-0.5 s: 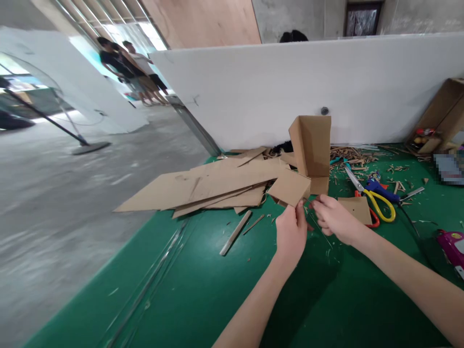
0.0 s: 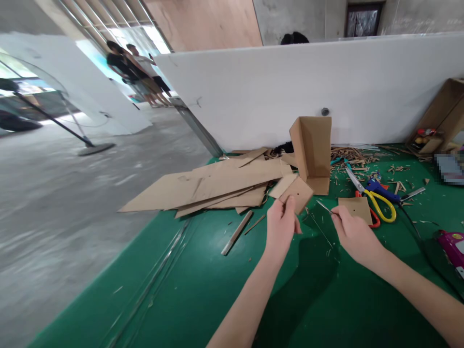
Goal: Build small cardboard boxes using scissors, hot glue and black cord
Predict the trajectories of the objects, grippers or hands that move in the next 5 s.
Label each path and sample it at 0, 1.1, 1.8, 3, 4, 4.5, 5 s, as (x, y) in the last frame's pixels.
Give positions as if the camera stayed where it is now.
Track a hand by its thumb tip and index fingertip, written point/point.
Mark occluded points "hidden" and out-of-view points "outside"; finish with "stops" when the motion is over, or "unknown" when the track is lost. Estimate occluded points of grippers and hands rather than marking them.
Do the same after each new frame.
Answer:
small cardboard box with a hole: (292, 192) (306, 215) stops
thin metal poking tool: (325, 207) (326, 217) (326, 213) hidden (332, 221) stops
bundle of black cord: (280, 150) hidden (254, 110) (326, 211) (314, 204) (317, 208) (299, 212)
right hand: (335, 218)/(332, 222) (333, 227)/(329, 226) (333, 224)/(326, 220) (326, 160)/(328, 160) (337, 152)/(333, 160) (375, 134)/(360, 141) (420, 106)/(400, 114)

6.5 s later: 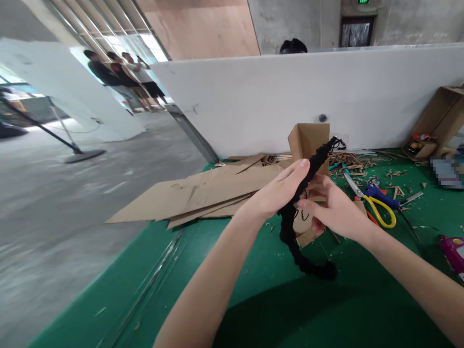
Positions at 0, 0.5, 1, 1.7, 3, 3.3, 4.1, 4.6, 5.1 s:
bundle of black cord: (288, 218) (289, 216) (289, 220) (276, 217) (286, 189) (294, 178) (289, 177) (287, 179) (312, 183)
left hand: (313, 160)/(311, 179) (322, 175)/(317, 178) (321, 198)/(325, 181) (309, 196)/(305, 199) (308, 179)/(305, 176) (303, 179)/(303, 169) (304, 176)/(302, 162) (301, 179)/(306, 162) (327, 187)/(319, 188)
right hand: (297, 201)/(301, 183) (321, 187)/(323, 195) (350, 162)/(346, 169) (386, 139)/(381, 143) unknown

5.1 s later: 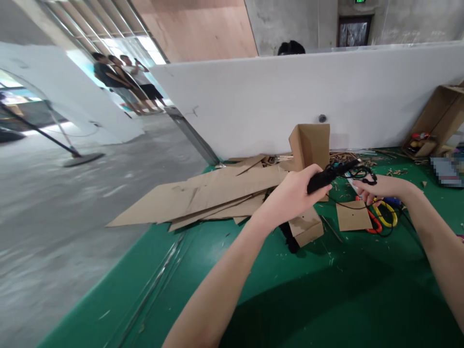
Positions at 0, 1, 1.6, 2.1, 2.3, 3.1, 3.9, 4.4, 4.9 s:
bundle of black cord: (313, 183) (306, 176) (302, 176) (301, 175) (301, 175) (280, 172) (261, 185) (258, 187) (260, 191)
scissors with red and yellow handles: (373, 208) (365, 206) (358, 204) (355, 201) (359, 196) (347, 199) (327, 225) stops
flat cardboard square with a hole: (354, 216) (346, 214) (327, 210) stops
left hand: (329, 186)/(321, 187) (323, 178)/(318, 177) (321, 178)/(314, 178) (317, 176)/(311, 174) (317, 176)/(311, 174) (296, 155)/(287, 160) (282, 155)/(273, 169) (281, 155)/(276, 170) (287, 159)/(286, 172)
right hand: (352, 186)/(360, 198) (356, 211)/(356, 202) (351, 215)/(359, 209) (354, 207)/(357, 189) (356, 198)/(361, 186) (342, 209)/(341, 186) (332, 243)/(315, 221) (343, 237)/(327, 233) (342, 239)/(323, 234)

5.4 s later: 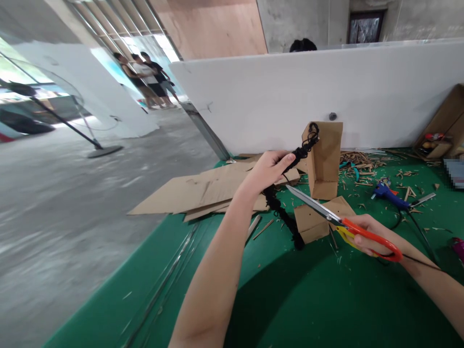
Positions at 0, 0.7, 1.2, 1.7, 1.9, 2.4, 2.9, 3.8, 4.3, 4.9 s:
bundle of black cord: (273, 187) (263, 192) (270, 139) (282, 157) stops
scissors with red and yellow handles: (342, 223) (369, 196) (367, 200) (364, 200) (364, 200) (356, 192) (358, 194) (367, 201) stops
cut length of black cord: (395, 255) (374, 238) (374, 238) (374, 237) (374, 237) (373, 232) (378, 223) (386, 213) (394, 232) (353, 229)
left hand: (298, 155)/(291, 168) (277, 160)/(279, 160) (272, 107)/(274, 97) (290, 155)/(289, 146) (286, 157)/(281, 149) (309, 167)/(306, 154) (326, 203)/(324, 194) (385, 227)/(381, 192) (380, 233)/(390, 237) (330, 175)/(329, 180)
right hand: (352, 244)/(340, 241) (358, 193)/(362, 198) (356, 194)/(361, 203) (355, 194)/(356, 201) (354, 192)/(356, 199) (353, 193)/(353, 193) (363, 184)/(357, 190) (368, 155)/(368, 165) unknown

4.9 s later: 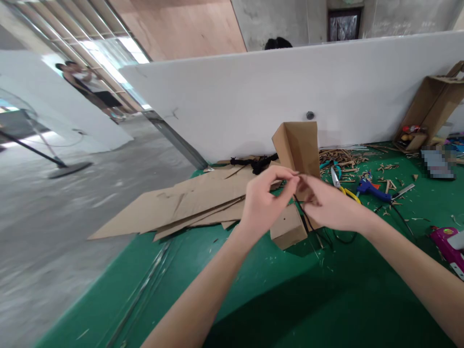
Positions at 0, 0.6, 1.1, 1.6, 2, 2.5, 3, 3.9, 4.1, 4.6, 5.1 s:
small cardboard box with a hole: (289, 227) (289, 227) (289, 227) (291, 225) (302, 229) (299, 224) (296, 195) (295, 200) (296, 201) (296, 201) (294, 217)
cut length of black cord: (322, 235) (300, 252) (325, 222) (312, 228) (317, 215) (311, 237) (317, 204) (312, 211) (312, 211) (312, 212) (307, 206)
left hand: (295, 179)/(295, 185) (304, 184)/(301, 191) (307, 210)/(306, 228) (282, 244)/(305, 209) (298, 252)/(307, 212) (301, 232)/(303, 205) (305, 214)/(292, 184) (309, 214)/(299, 186) (309, 213)/(300, 188) (309, 215)/(300, 188) (306, 214)/(298, 195)
right hand: (302, 207)/(290, 191) (302, 175)/(295, 184) (316, 174)/(303, 175) (312, 172)/(309, 165) (310, 188)/(308, 183) (306, 190)/(301, 186) (321, 188)/(302, 180) (315, 195)/(297, 196) (313, 195)/(300, 199) (314, 196)/(297, 199) (314, 197)/(293, 195)

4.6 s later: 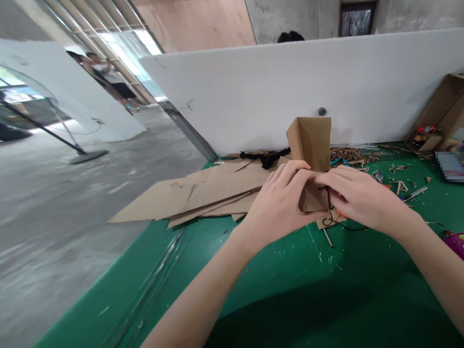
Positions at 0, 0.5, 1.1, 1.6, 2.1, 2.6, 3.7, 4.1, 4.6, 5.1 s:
small cardboard box with a hole: (312, 196) (310, 212) (311, 207) (316, 212) (319, 215) (319, 220) (320, 214) (319, 209) (316, 212) (317, 217)
cut length of black cord: (329, 208) (324, 202) (319, 197) hidden hidden hidden (321, 200) (317, 196) stops
left hand: (325, 210)/(317, 183) (323, 209)/(314, 190) (316, 183)/(314, 194) (322, 195)/(323, 201) (321, 193)/(324, 200) (323, 191)/(321, 210) (321, 192)/(322, 203) (314, 206)/(321, 196) (312, 205)/(314, 203) (311, 206)/(312, 208)
right hand: (331, 192)/(314, 194) (331, 193)/(310, 189) (321, 198)/(322, 201) (327, 201)/(322, 199) (330, 202)/(316, 195) (324, 208)/(321, 213) (326, 202)/(319, 199) (325, 198)/(317, 192) (319, 201)/(311, 200) (316, 201)/(311, 200)

